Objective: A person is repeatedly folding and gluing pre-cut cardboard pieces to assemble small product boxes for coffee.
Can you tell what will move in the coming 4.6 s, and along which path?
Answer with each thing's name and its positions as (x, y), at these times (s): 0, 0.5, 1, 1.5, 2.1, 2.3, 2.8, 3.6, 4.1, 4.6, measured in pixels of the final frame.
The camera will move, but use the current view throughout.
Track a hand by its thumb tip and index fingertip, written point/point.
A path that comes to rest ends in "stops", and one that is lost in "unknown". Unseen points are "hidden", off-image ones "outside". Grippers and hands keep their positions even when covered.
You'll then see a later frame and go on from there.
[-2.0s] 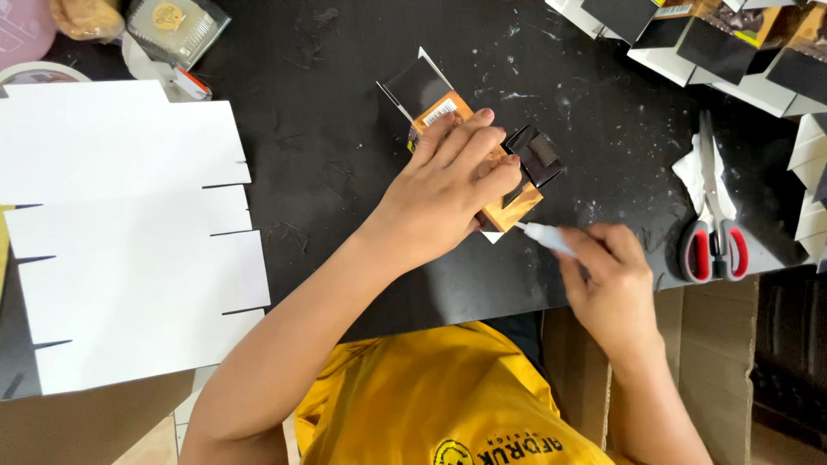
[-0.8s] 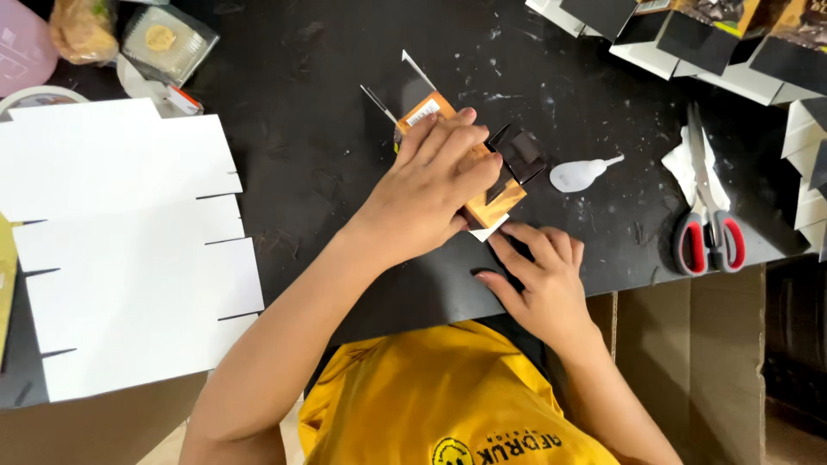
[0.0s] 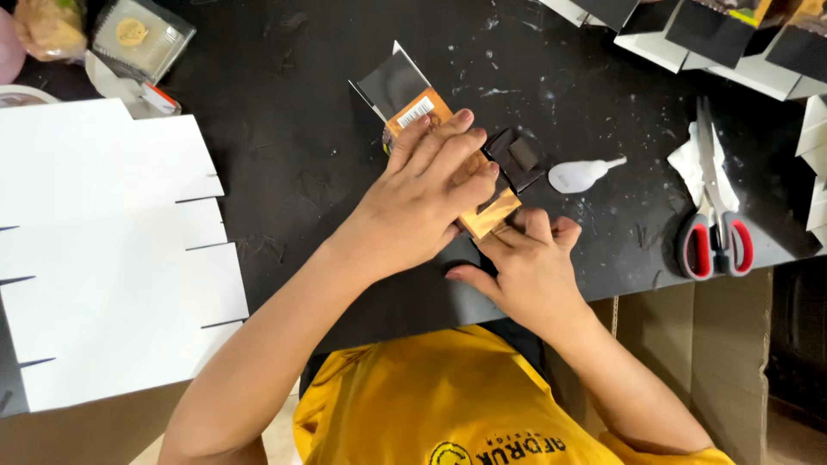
orange and black coffee box: (452, 152) (454, 150) (453, 151) (453, 149) (452, 148) (447, 148) (589, 220) hidden hidden hidden
left hand: (460, 200)/(486, 180) (461, 217)/(493, 173) (465, 204)/(491, 175) (468, 197)/(489, 173) (471, 205)/(492, 175) (453, 221)/(486, 161) (514, 385)/(452, 194) (476, 232)/(469, 170) (453, 215)/(429, 165) unknown
right hand: (452, 274)/(476, 232) (476, 291)/(467, 239) (457, 269)/(469, 234) (445, 278)/(465, 229) (450, 273)/(467, 232) (480, 255)/(481, 215) (591, 272)/(608, 297) (766, 349)/(745, 347) (559, 287)/(559, 281) (600, 241)/(598, 233)

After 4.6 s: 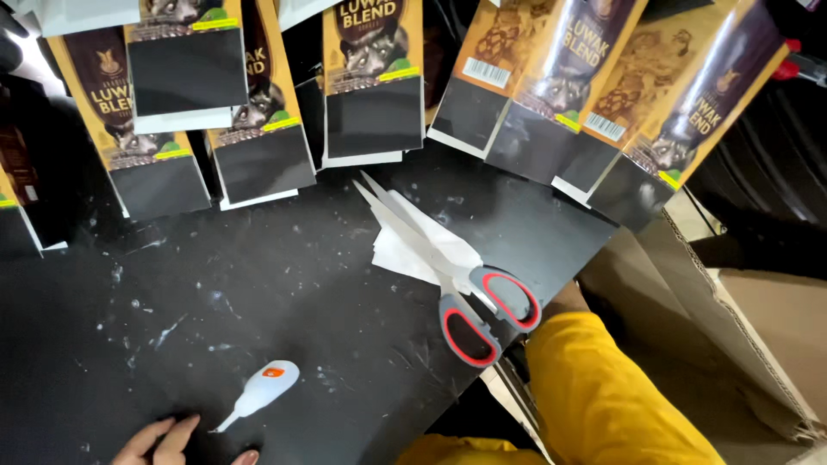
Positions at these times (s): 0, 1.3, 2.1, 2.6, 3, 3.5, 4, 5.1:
small white glue bottle: (264, 387) (264, 387) (264, 387) (264, 387) (264, 387) (264, 387) (261, 386) outside
right hand: (500, 229)/(497, 217) outside outside outside outside outside (288, 384)/(271, 359) outside

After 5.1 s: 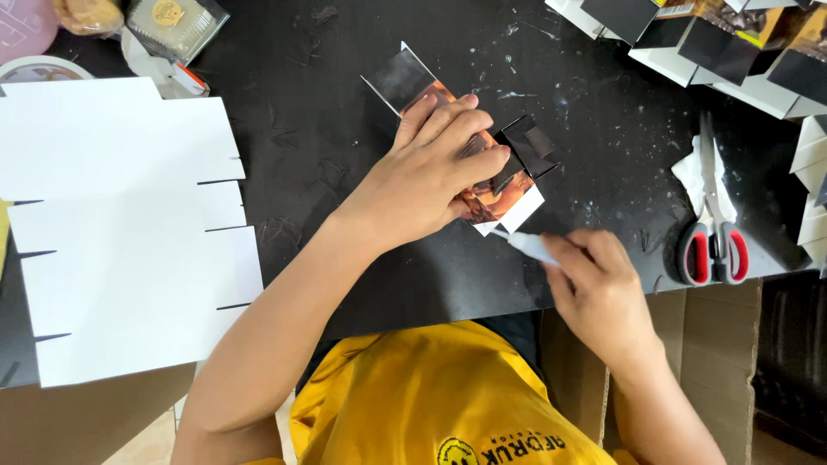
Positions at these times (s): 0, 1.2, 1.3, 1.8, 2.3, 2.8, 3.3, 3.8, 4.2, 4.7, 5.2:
small white glue bottle: (532, 247) (569, 252) (585, 249) (610, 185) stops
right hand: (557, 259)/(550, 236) (572, 262)/(578, 244) (584, 259)/(592, 238) (598, 197)/(611, 188) (464, 246)/(480, 208) (497, 255)/(510, 228) (471, 277)/(486, 222) (448, 278)/(472, 208) (471, 278)/(468, 220) (446, 267)/(471, 209) (462, 259)/(477, 212)

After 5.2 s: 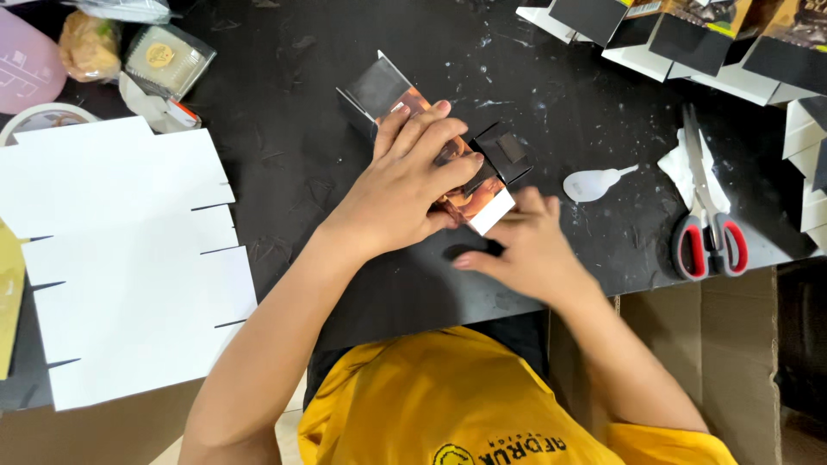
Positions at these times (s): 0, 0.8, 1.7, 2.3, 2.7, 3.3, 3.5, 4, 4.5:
orange and black coffee box: (442, 151) (446, 155) (511, 249) (542, 284) (530, 329) (532, 257) (538, 235) (523, 245) (510, 224)
left hand: (460, 212)/(473, 172) (452, 207)/(472, 167) (510, 279)/(489, 170) (524, 343)/(521, 307) (491, 338)/(530, 229) (521, 310)/(496, 206) (519, 293)/(493, 192) (530, 319)/(511, 196) (525, 263)/(479, 195)
right hand: (451, 267)/(464, 221) (493, 246)/(493, 236) (571, 278)/(571, 282) (677, 317)/(628, 199) (612, 354)/(633, 280) (583, 326)/(619, 197) (602, 291)/(648, 193) (574, 218)/(538, 185) (560, 226)/(573, 227)

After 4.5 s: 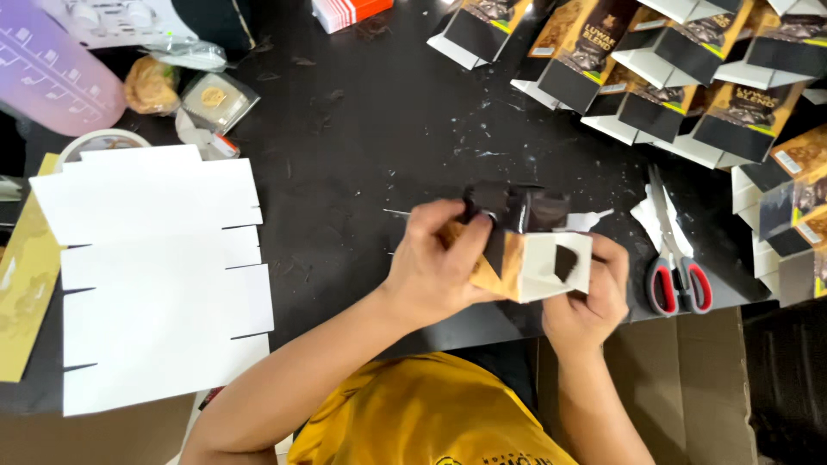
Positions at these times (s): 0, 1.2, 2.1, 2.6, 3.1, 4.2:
small white glue bottle: (583, 221) (583, 221) (583, 221) (583, 221) (583, 221) (538, 274)
orange and black coffee box: (507, 251) (505, 262) (503, 242) (455, 205) (462, 198) (465, 197)
left hand: (520, 284)/(483, 222) (511, 278)/(486, 236) (507, 273)/(489, 211) (454, 229)/(498, 202) (455, 226)/(499, 211) (448, 249)/(484, 210)
right hand: (548, 256)/(560, 257) (556, 267)/(559, 276) (539, 269)/(536, 286) (464, 293)/(477, 272) (467, 301)/(473, 271) (551, 285)/(550, 266)

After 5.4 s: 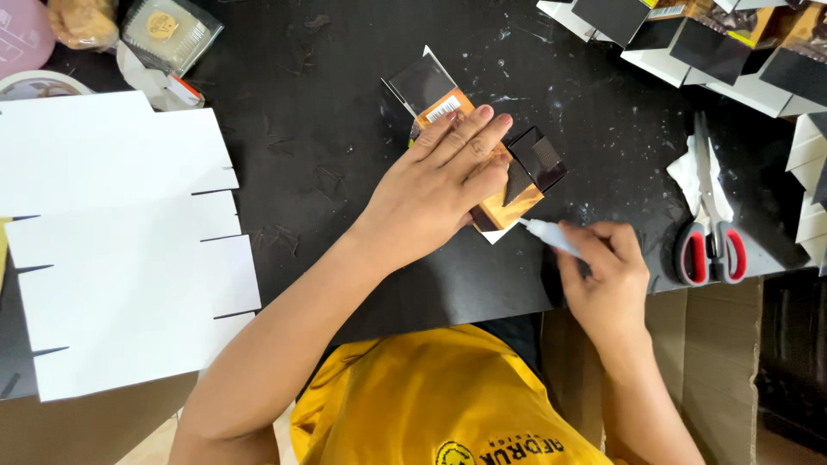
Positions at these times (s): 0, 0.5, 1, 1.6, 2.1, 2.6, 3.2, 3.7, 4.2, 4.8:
small white glue bottle: (550, 234) (603, 210) (582, 189) stops
orange and black coffee box: (476, 152) (476, 150) (476, 149) (477, 151) (474, 150) (471, 148) (471, 147) (470, 148) (498, 172) outside
left hand: (468, 201)/(498, 167) (467, 207)/(498, 165) (468, 207)/(499, 168) (482, 183)/(496, 179) (486, 185)/(495, 180) (474, 205)/(496, 175) (476, 202)/(493, 180) (480, 202)/(494, 173) (516, 248)/(475, 129) (519, 329)/(465, 187)
right hand: (562, 246)/(562, 224) (587, 220)/(595, 209) (521, 264)/(528, 246) (471, 277)/(485, 232) (460, 277)/(484, 241) (466, 274)/(478, 234) (463, 260)/(483, 228) (478, 266)/(476, 229) (546, 272)/(544, 252) outside

